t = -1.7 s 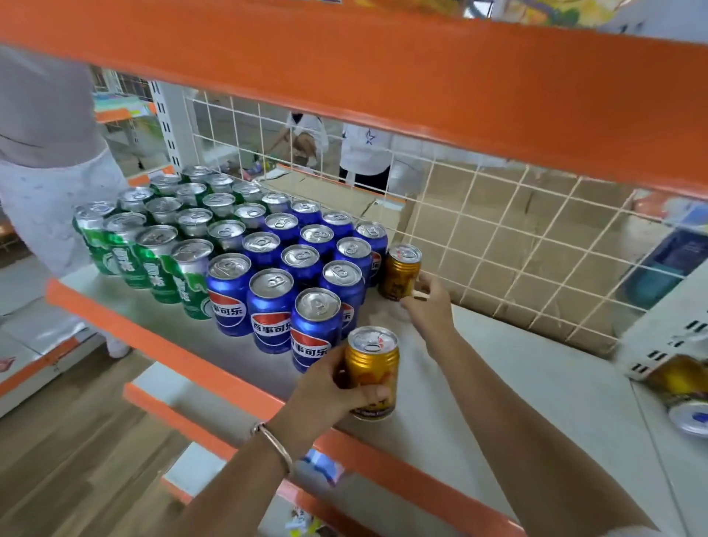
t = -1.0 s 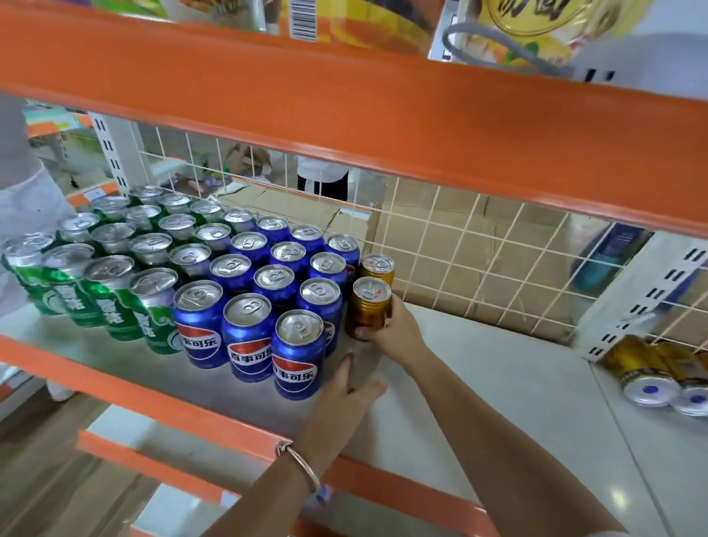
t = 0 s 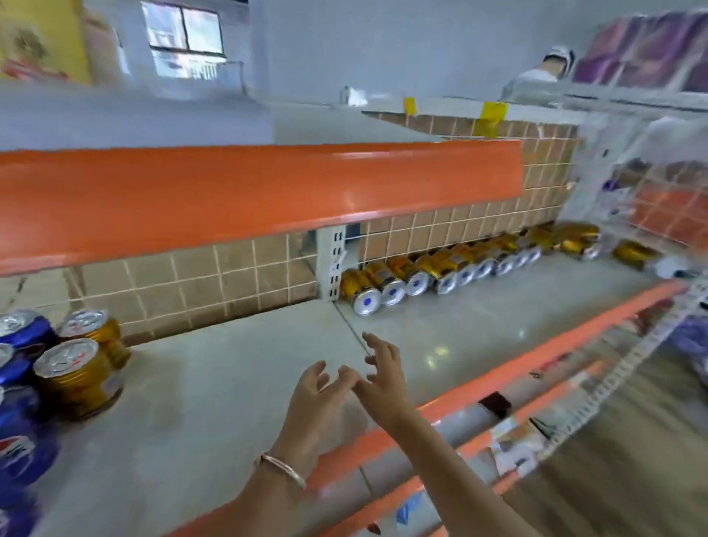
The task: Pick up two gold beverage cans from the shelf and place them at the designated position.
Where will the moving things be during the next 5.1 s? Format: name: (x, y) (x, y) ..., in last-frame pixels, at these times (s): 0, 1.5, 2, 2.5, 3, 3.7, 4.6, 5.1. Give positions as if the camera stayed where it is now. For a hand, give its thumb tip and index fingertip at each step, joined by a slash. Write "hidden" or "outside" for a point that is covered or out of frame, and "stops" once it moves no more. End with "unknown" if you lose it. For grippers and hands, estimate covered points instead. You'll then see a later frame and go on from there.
gold Red Bull can: (511, 251) (511, 251) (512, 248) (550, 262) (553, 268) (562, 266) (619, 404) outside
gold Red Bull can: (527, 248) (527, 248) (527, 248) (527, 248) (532, 248) (557, 267) (546, 367) (482, 467)
left hand: (362, 369)/(329, 359) (550, 267)/(552, 271) (520, 267)/(518, 270) (553, 254)/(542, 267) (558, 259)/(539, 274) (558, 260)/(546, 265) (589, 400)/(563, 400) (513, 526)/(465, 520)
right hand: (343, 369)/(361, 334) (535, 276)/(540, 255) (509, 264)/(511, 238) (561, 262)/(550, 253) (537, 253)/(543, 239) (566, 271)/(560, 278) (585, 380)/(555, 382) (527, 476)/(474, 491)

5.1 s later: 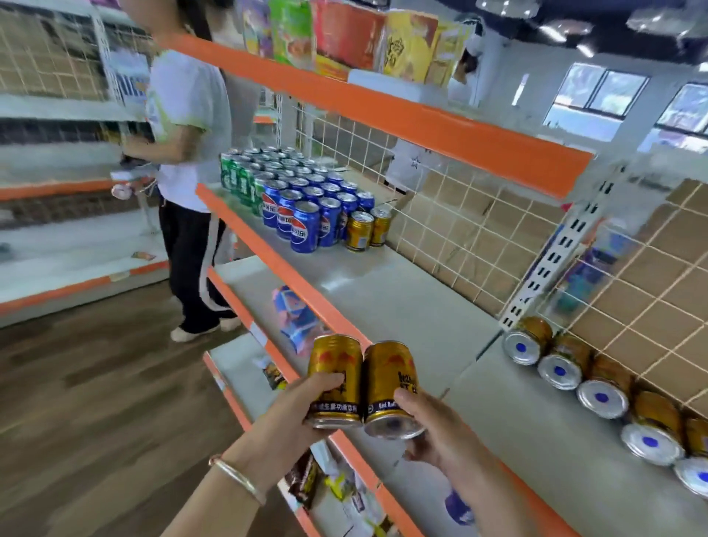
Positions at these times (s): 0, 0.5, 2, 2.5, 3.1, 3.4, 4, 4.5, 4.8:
gold Red Bull can: (334, 382) (315, 270) (323, 237) (323, 243) stops
gold Red Bull can: (392, 389) (358, 273) (347, 236) stops
left hand: (355, 385)/(353, 379) (322, 258)/(324, 278) (325, 235)/(333, 233) (319, 260)/(324, 252) (419, 333)/(437, 343) (572, 510)/(557, 477) outside outside outside
right hand: (392, 396)/(378, 404) (348, 271)/(352, 286) (307, 250)/(324, 244) (315, 255)/(345, 245) (417, 336)/(463, 364) (551, 502)/outside outside outside outside

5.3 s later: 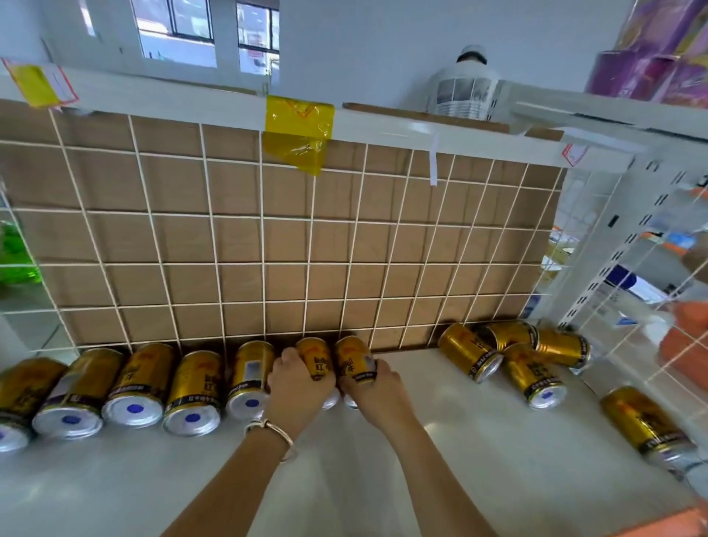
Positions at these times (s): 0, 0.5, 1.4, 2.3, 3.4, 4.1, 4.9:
gold Red Bull can: (317, 369) (343, 432) outside outside outside outside outside
gold Red Bull can: (355, 367) (392, 417) (281, 517) hidden outside outside outside
left hand: (330, 373)/(298, 357) (363, 427)/(346, 427) outside unknown
right hand: (338, 378)/(366, 368) (387, 420)/(400, 432) outside unknown

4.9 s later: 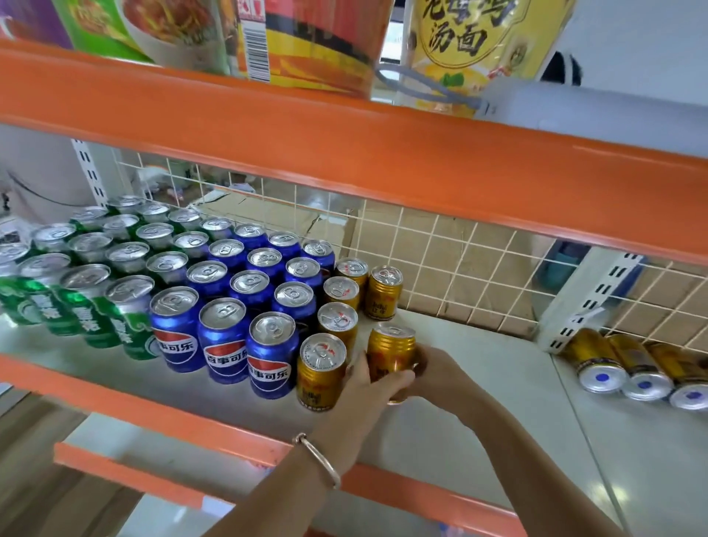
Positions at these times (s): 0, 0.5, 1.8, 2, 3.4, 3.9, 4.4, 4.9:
gold Red Bull can: (391, 359) (377, 315) hidden hidden hidden hidden hidden (377, 309)
left hand: (417, 367)/(393, 341) (388, 426)/(360, 367) outside outside outside outside outside outside
right hand: (385, 392)/(387, 362) (359, 343)/(385, 305) outside outside outside outside outside outside

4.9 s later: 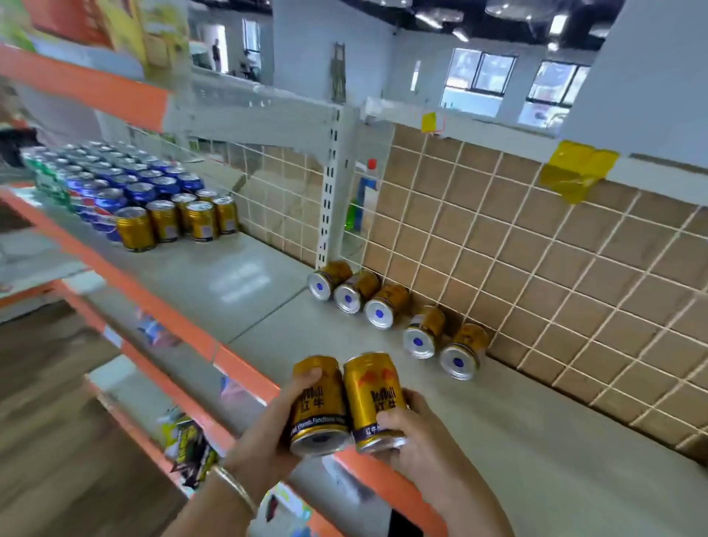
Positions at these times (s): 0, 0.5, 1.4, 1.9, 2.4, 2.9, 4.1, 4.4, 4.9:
gold Red Bull can: (319, 405) (80, 364) (106, 236) (95, 229) (106, 220) (125, 220) hidden hidden hidden
gold Red Bull can: (375, 402) (139, 350) (154, 236) (163, 219) (162, 212) (162, 212) hidden hidden hidden
left hand: (326, 377)/(343, 383) (94, 330)/(129, 343) (118, 224)/(142, 235) (116, 236)/(132, 240) (129, 242)/(146, 224) (118, 258)/(147, 247) (335, 522)/(352, 519) outside outside
right hand: (374, 435)/(370, 399) (139, 356)/(125, 372) (153, 232)/(159, 245) (147, 233)/(174, 214) (125, 243)/(145, 229) (145, 251)/(176, 240) outside outside outside

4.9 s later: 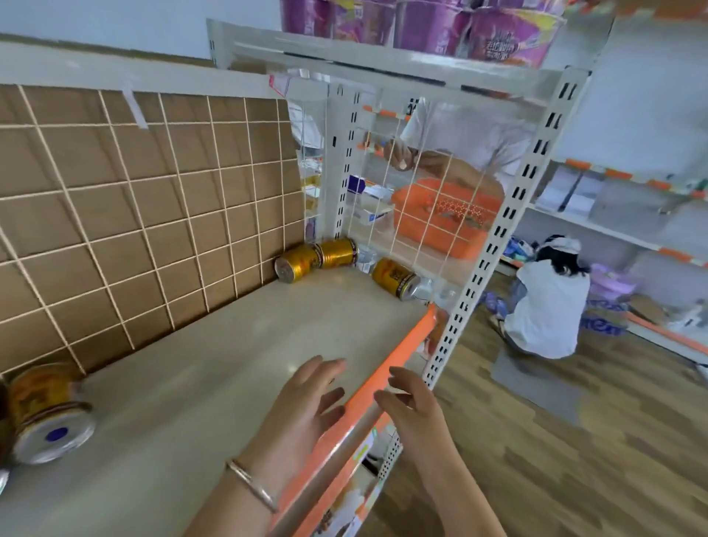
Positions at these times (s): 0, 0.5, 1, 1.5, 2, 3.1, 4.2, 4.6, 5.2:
gold Red Bull can: (395, 278) (395, 278) (386, 279) (327, 303) (326, 305) (266, 368) hidden hidden hidden
gold Red Bull can: (336, 252) (336, 252) (336, 252) (336, 253) (339, 274) (319, 350) hidden hidden hidden
left hand: (347, 362)/(342, 364) (333, 306)/(329, 307) (354, 296)/(355, 301) (330, 292)/(333, 303) (332, 292)/(328, 307) (286, 376)/(255, 351) unknown
right hand: (377, 395)/(384, 369) (380, 303)/(403, 273) (377, 289)/(394, 285) (344, 263)/(335, 245) (334, 265)/(336, 255) (322, 337)/(300, 346) unknown

